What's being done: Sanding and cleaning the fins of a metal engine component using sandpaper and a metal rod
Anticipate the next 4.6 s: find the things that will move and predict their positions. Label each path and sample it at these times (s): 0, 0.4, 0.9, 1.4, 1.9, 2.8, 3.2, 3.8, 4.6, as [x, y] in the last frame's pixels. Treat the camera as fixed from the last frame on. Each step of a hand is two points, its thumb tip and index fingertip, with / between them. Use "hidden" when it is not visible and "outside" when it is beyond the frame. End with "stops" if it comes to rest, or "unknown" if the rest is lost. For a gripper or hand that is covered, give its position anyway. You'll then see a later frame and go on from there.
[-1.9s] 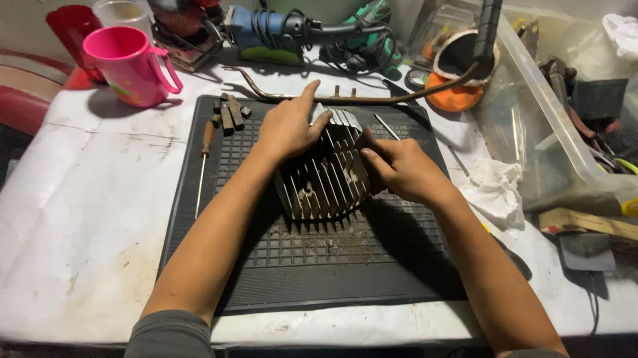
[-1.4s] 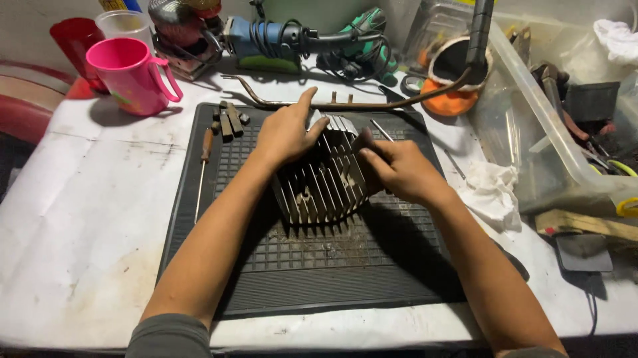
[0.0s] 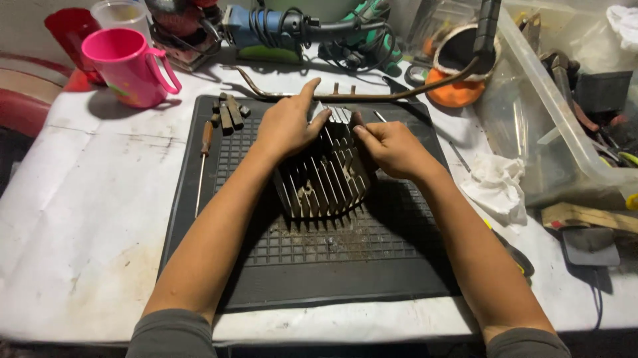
folded reddish-brown sandpaper: [360, 137] [359, 136] [366, 162] [368, 164] [373, 175] [377, 163] [368, 153] [371, 135] [370, 156]
left hand: [326, 113]/[317, 79] [325, 114]/[316, 79] [326, 118]/[317, 84] [328, 112]/[317, 77] [329, 112]/[316, 79] [327, 111]/[315, 78] [327, 111]/[314, 78] [328, 111]/[314, 78] [367, 145]/[372, 127]
right hand: [360, 132]/[368, 151] [355, 135]/[369, 153] [364, 160]/[373, 161] [371, 164]/[382, 171] [369, 180]/[374, 170] [378, 192]/[371, 161] [369, 166]/[363, 149] [372, 145]/[372, 132] [381, 181]/[376, 147]

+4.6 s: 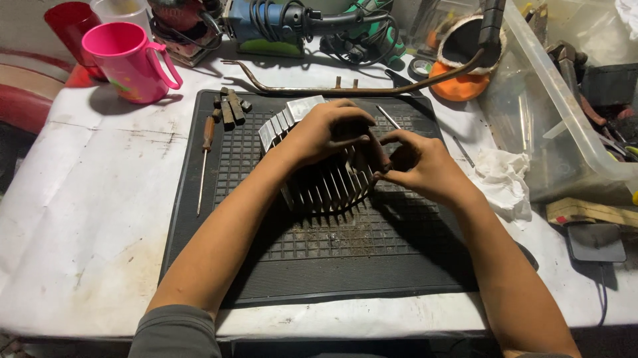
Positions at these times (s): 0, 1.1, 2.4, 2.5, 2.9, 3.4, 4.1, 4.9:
folded reddish-brown sandpaper: [373, 151] [379, 113] [376, 117] [381, 123] [381, 126] [384, 142] [392, 149] [380, 160]
flat gray metal plate: hidden hidden [407, 131] [406, 134] [419, 130] [420, 134] [380, 122] hidden
left hand: [369, 140]/[375, 122] [382, 95]/[383, 59] [366, 109]/[376, 65] [371, 112]/[385, 67] [377, 135]/[386, 78] [368, 162]/[396, 84] [381, 157]/[402, 104] [314, 97]/[297, 79]
right hand: [384, 176]/[378, 143] [395, 152]/[394, 129] [416, 125]/[414, 120] [414, 129]/[414, 123] [426, 116]/[421, 111] [427, 122]/[422, 115] [387, 148]/[398, 118] [379, 154]/[392, 137]

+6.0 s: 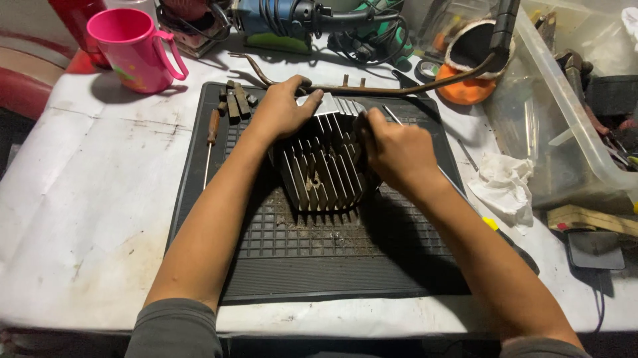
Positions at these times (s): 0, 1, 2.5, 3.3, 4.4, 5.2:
finned metal cylinder head: [322, 154] [329, 130] [329, 130] [327, 155] stops
folded reddish-brown sandpaper: [365, 144] hidden [376, 159] [387, 188] [371, 176] [374, 173]
left hand: [321, 93]/[310, 84] [432, 120]/[446, 95] [419, 99]/[481, 95] [333, 88]/[318, 75] [341, 115]/[332, 96] [339, 113]/[329, 96]
right hand: [369, 141]/[373, 128] [378, 157]/[383, 145] [373, 161]/[383, 157] [386, 185]/[398, 182] [370, 171]/[380, 166] [376, 173]/[381, 166]

